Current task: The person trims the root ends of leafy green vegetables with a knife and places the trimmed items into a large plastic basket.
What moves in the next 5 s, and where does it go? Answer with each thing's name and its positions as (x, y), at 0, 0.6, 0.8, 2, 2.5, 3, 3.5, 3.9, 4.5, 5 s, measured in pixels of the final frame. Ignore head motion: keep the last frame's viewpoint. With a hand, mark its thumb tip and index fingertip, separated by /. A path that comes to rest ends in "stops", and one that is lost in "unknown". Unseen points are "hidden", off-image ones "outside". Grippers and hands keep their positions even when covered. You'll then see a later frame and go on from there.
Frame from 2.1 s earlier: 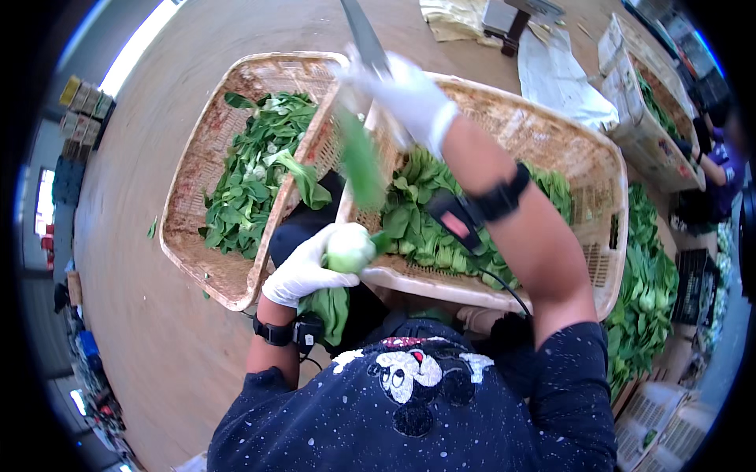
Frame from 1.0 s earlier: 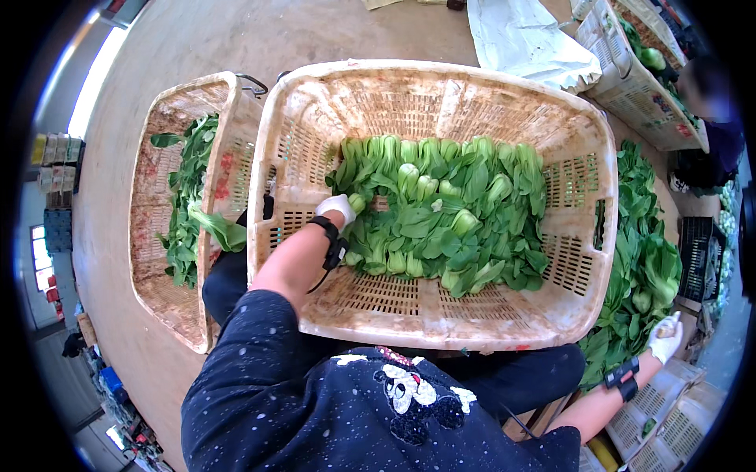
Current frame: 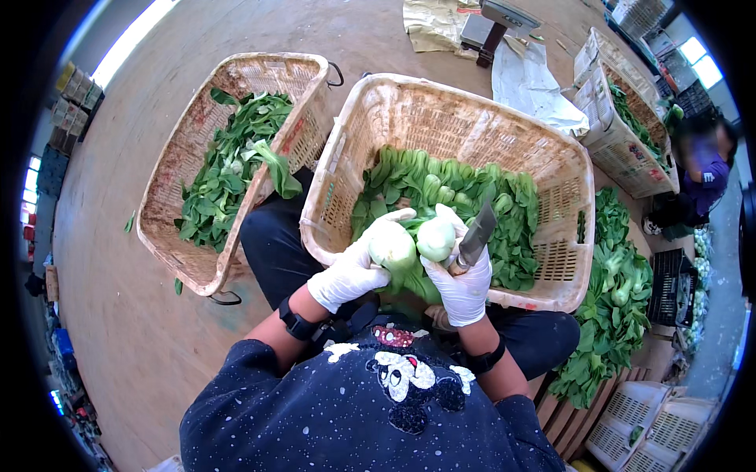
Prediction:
knife with wooden handle: (475, 240) (494, 233) (524, 240) (617, 262) (536, 212) (313, 236) (217, 120) (231, 208) (291, 181) (529, 191)
bok choy head: (435, 241) (468, 227) (569, 243) hidden hidden hidden hidden hidden hidden hidden
bok choy head: (396, 253) (434, 241) (549, 263) hidden hidden hidden hidden hidden hidden hidden
bok choy head: hidden hidden hidden (389, 256) (418, 224) (309, 234) (203, 237) (241, 249) (294, 236) (495, 241)
left hand: (391, 279)/(408, 212) (453, 261)/(451, 215) (501, 247)/(501, 212) (390, 251)/(392, 251) (418, 220)/(435, 201) (334, 252)/(328, 203) (207, 233)/(202, 200) (256, 260)/(258, 214) (273, 208)/(278, 185) (258, 156)/(272, 165)
right hand: (418, 258)/(447, 232) (440, 263)/(480, 216) (591, 248)/(582, 221) (611, 254)/(604, 245) (527, 233)/(526, 218) (346, 221)/(349, 208) (220, 154)/(228, 146) (264, 223)/(252, 210) (296, 234)/(301, 187) (506, 235)/(504, 204)

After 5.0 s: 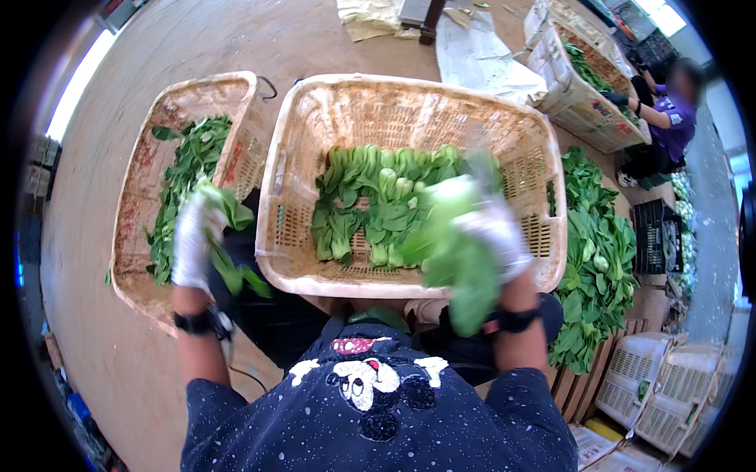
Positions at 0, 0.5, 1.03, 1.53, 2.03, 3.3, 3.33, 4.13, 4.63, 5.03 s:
knife with wooden handle: (484, 179) (634, 251) (558, 214) (554, 212) (489, 212) (314, 200) (348, 188) (595, 204) (572, 190) (452, 196)
bok choy head: (455, 238) (616, 228) hidden hidden hidden hidden hidden hidden hidden hidden
bok choy head: (341, 236) (341, 236) (341, 236) (337, 249) (388, 235) (332, 261) (353, 257) hidden hidden hidden
bok choy head: hidden hidden hidden hidden hidden hidden hidden (319, 242) (349, 225) (415, 233)
loose green leaf: (227, 260) (204, 184) hidden hidden hidden hidden hidden hidden hidden hidden
left hand: (199, 199)/(217, 202) (212, 189)/(209, 181) (338, 212)/(348, 206) (335, 244)/(343, 240) (382, 230)/(397, 209) (357, 278)/(326, 209) (367, 276)/(341, 205) (314, 245)/(319, 244) (348, 229)/(343, 220) (424, 262)/(423, 211)
right hand: (465, 231)/(459, 197) (641, 250)/(637, 239) (549, 226)/(552, 208) (547, 225)/(549, 207) (477, 234)/(472, 224) (323, 256)/(321, 210) (356, 244)/(358, 202) (574, 206)/(572, 199) (553, 196)/(547, 183) (425, 239)/(430, 207)

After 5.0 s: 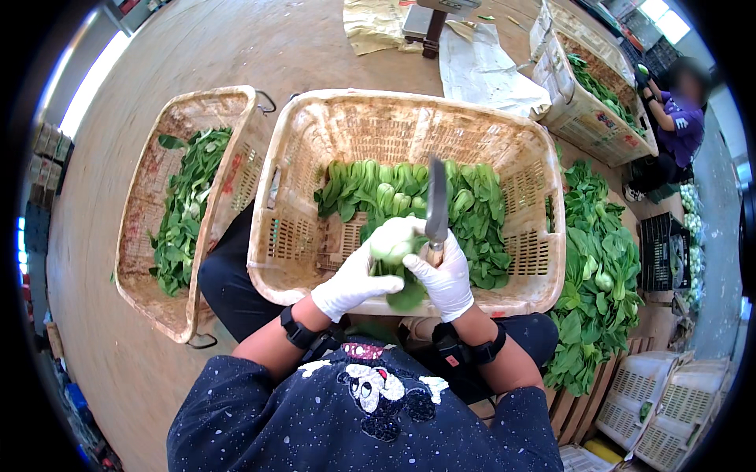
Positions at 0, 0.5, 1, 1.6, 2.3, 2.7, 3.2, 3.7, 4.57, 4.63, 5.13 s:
knife with wooden handle: (436, 212) (357, 266) (211, 288) (139, 213) (185, 227) (648, 241) (571, 221) (505, 207) (151, 178) (151, 190) (630, 256)
bok choy head: (396, 250) (358, 265) (214, 296) (152, 299) (227, 279) (607, 237) hidden hidden hidden hidden hidden
bok choy head: hidden hidden hidden hidden hidden hidden (369, 182) (375, 172) (137, 301) (143, 298) (584, 230)
left hand: (402, 279)/(407, 228) (379, 283)/(378, 253) (225, 297)/(209, 253) (158, 285)/(144, 280) (179, 266)/(179, 247) (223, 179)/(225, 162) (376, 170)/(363, 170) (371, 165)/(384, 146) (122, 294)/(117, 287) (135, 287)/(126, 278) (332, 146)/(324, 141)
right hand: (406, 256)/(413, 224) (391, 268)/(382, 249) (239, 265)/(226, 257) (157, 211)/(159, 205) (204, 263)/(195, 242) (633, 220)/(621, 227) (556, 227)/(551, 218) (487, 222)/(483, 212) (161, 207)/(164, 209) (162, 228)/(163, 215) (618, 243)/(605, 244)

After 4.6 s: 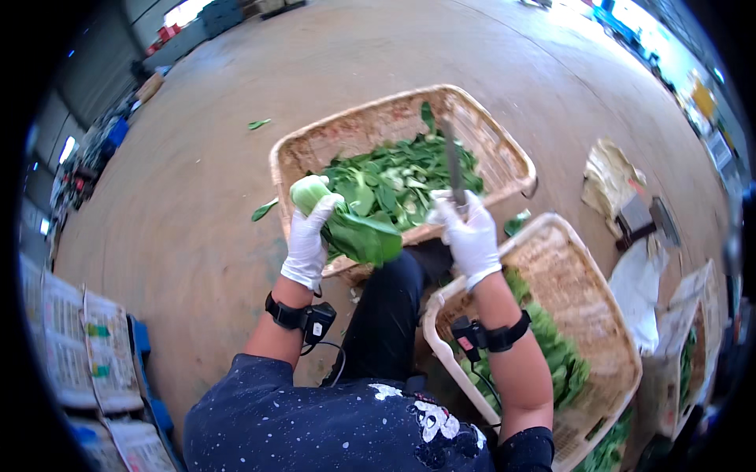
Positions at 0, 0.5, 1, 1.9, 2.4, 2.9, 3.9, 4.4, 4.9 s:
knife with wooden handle: (455, 171) outside (595, 435) (512, 346) (490, 284) (462, 219) outside (603, 429) (543, 351)
bok choy head: (337, 218) (601, 454) hidden hidden hidden hidden hidden hidden hidden
bok choy head: hidden hidden (508, 277) (538, 365) (352, 243) (422, 270) (653, 460) (653, 460) hidden
bok choy head: hidden hidden hidden hidden hidden hidden (500, 287) (532, 296) (539, 333)
left hand: (346, 205)/(334, 182) (544, 271)/(535, 256) (500, 287)/(484, 275) (500, 354)/(512, 311) (383, 249)/(363, 211) (383, 230)/(396, 236) (509, 269)/(502, 275) (534, 288)/(532, 287) (524, 353)/(540, 310)
right hand: (434, 208)/(438, 197) outside/(603, 471) (589, 432)/(589, 425) (525, 362)/(538, 345) (462, 189)/(462, 190) (431, 261)/(444, 230) (601, 468)/(601, 461) (591, 429)/(595, 420) (542, 371)/(557, 357)

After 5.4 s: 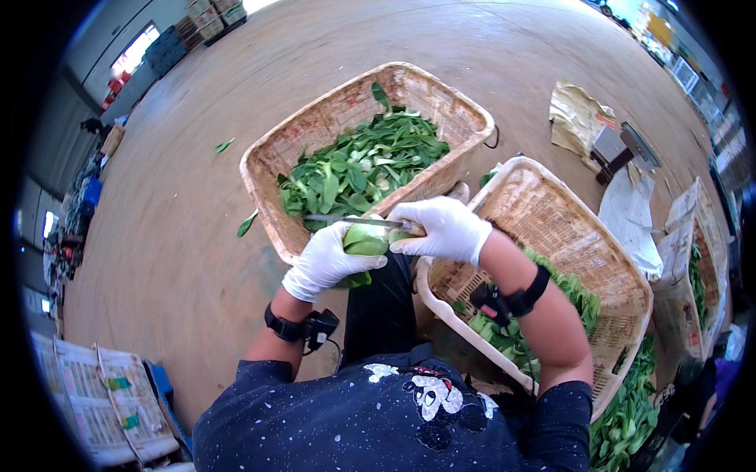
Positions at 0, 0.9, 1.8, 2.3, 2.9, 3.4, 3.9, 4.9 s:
knife with wooden handle: (364, 223) (427, 163) (591, 311) (633, 429) (630, 371) (644, 390) (656, 409) (543, 302)
bok choy head: (365, 243) (323, 229) (560, 325) (641, 441) hidden hidden hidden hidden
bok choy head: hidden hidden hidden (508, 269) (585, 311) (641, 414) (643, 431) hidden
bok choy head: hidden hidden hidden (478, 319) (478, 319) (478, 319) (489, 312) (517, 320)
left hand: (387, 261)/(382, 231) (325, 234)/(326, 204) (533, 285)/(544, 279) (511, 264)/(502, 260) (576, 321)/(587, 307) (507, 294)/(497, 290) (499, 303)/(488, 311) (506, 342)/(515, 304)
right hand: (396, 246)/(395, 222) (419, 170)/(427, 174) (557, 336)/(582, 314) (630, 421)/(636, 412) (604, 363)/(624, 359) (646, 436)/(643, 440) (652, 397)/(656, 389) (509, 326)/(524, 308)

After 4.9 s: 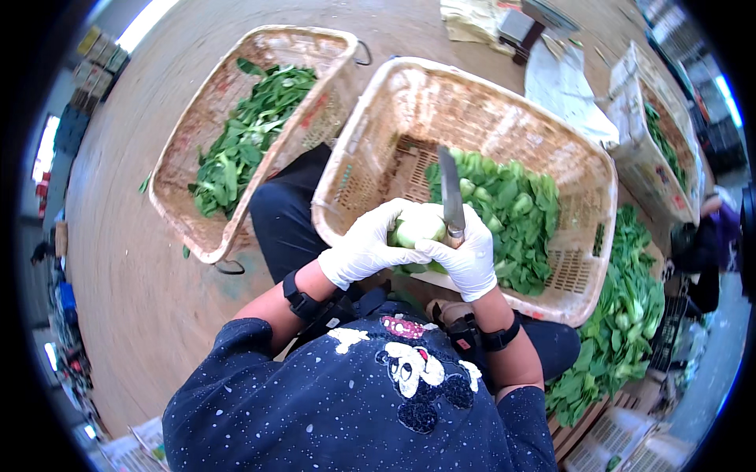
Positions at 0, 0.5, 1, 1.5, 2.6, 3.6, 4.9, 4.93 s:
knife with wooden handle: (451, 201) (161, 57) (215, 232) (228, 232) (594, 187) (485, 216) (190, 169) (200, 159)
bok choy head: (418, 232) (234, 248) (193, 215) (193, 211) (487, 176) (647, 278) hidden hidden
bok choy head: hidden (419, 227) (419, 227) (419, 227) (419, 227) (469, 233) (242, 190) (250, 192)
left hand: (425, 261)/(423, 213) (229, 232)/(255, 197) (229, 208)/(214, 192) (232, 204)/(221, 188) (375, 187)/(368, 125) (477, 206)/(475, 232) (219, 179)/(201, 168) (225, 182)/(210, 165)
right hand: (416, 242)/(431, 215) (184, 100)/(197, 54) (241, 197)/(210, 186) (244, 195)/(214, 184) (549, 199)/(552, 179) (472, 242)/(494, 207) (210, 176)/(207, 155) (212, 185)/(208, 161)

